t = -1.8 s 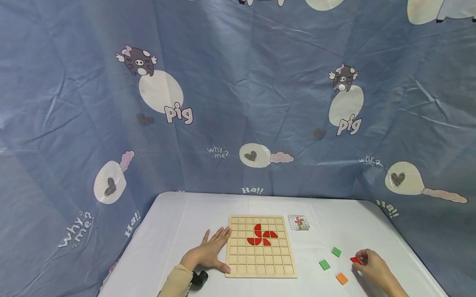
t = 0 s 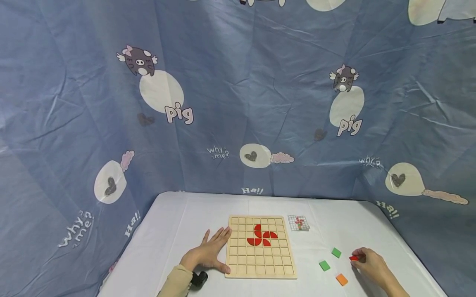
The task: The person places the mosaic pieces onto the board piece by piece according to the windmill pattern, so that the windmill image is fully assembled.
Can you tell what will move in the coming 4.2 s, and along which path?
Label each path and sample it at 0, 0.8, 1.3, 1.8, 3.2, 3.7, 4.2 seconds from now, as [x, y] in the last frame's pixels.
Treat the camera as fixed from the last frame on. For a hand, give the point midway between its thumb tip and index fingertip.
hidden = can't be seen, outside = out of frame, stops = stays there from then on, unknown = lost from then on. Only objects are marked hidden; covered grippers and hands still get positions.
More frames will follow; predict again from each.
red quarter-circle mosaic piece: [354, 258] [353, 259] [353, 257] [351, 254] [278, 246] [270, 251] [268, 251]
right hand: [347, 260] [348, 260] [348, 260] [345, 257] [271, 247] [265, 252] [263, 252]

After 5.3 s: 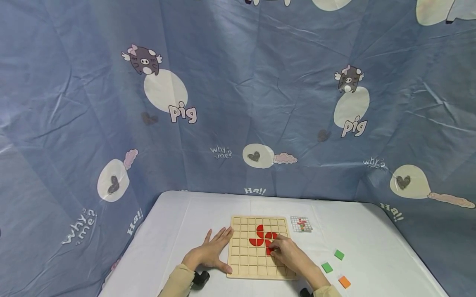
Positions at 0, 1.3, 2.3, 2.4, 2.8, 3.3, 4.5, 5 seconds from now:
green square mosaic piece: [339, 255] [339, 255] [339, 255] [339, 255] [339, 254] [340, 255] [310, 245] [288, 245]
right hand: [265, 251] [271, 248] [330, 250] [332, 251] [335, 255] [335, 256] [305, 246] [284, 246]

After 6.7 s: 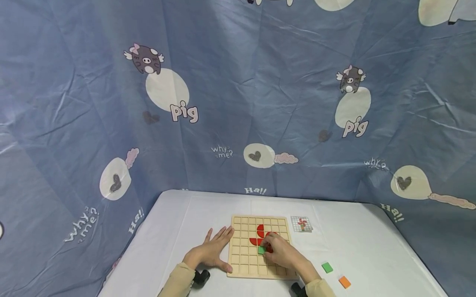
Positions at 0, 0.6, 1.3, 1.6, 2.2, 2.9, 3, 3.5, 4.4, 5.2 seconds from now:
orange square mosaic piece: [344, 281] [344, 281] [344, 281] hidden hidden [345, 281] [344, 280] [342, 273] [306, 255] [266, 258]
right hand: [257, 251] [257, 250] [279, 254] [299, 262] [333, 274] [341, 284] [341, 284] [337, 276] [302, 257] [262, 258]

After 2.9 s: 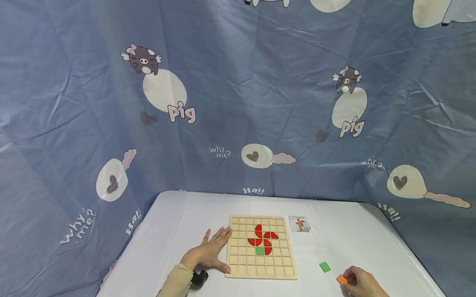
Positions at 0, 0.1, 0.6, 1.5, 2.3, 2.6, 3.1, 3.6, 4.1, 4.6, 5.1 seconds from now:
orange square mosaic piece: [342, 280] [342, 279] [340, 273] [304, 255] [264, 258] [261, 258] stops
right hand: [338, 283] [338, 283] [334, 275] [300, 257] [260, 258] [256, 259] [256, 260] [255, 260] [255, 259] [263, 259] [293, 257]

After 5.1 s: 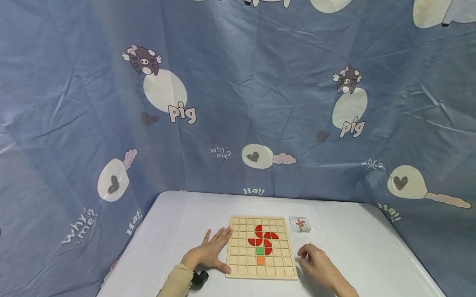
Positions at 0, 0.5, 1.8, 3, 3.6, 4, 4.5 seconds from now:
green square mosaic piece: [325, 267] [325, 267] [324, 264] [273, 260] [260, 268] [260, 269] hidden
right hand: [294, 257] [317, 259] [318, 265] [267, 260] [253, 270] [253, 271] unknown

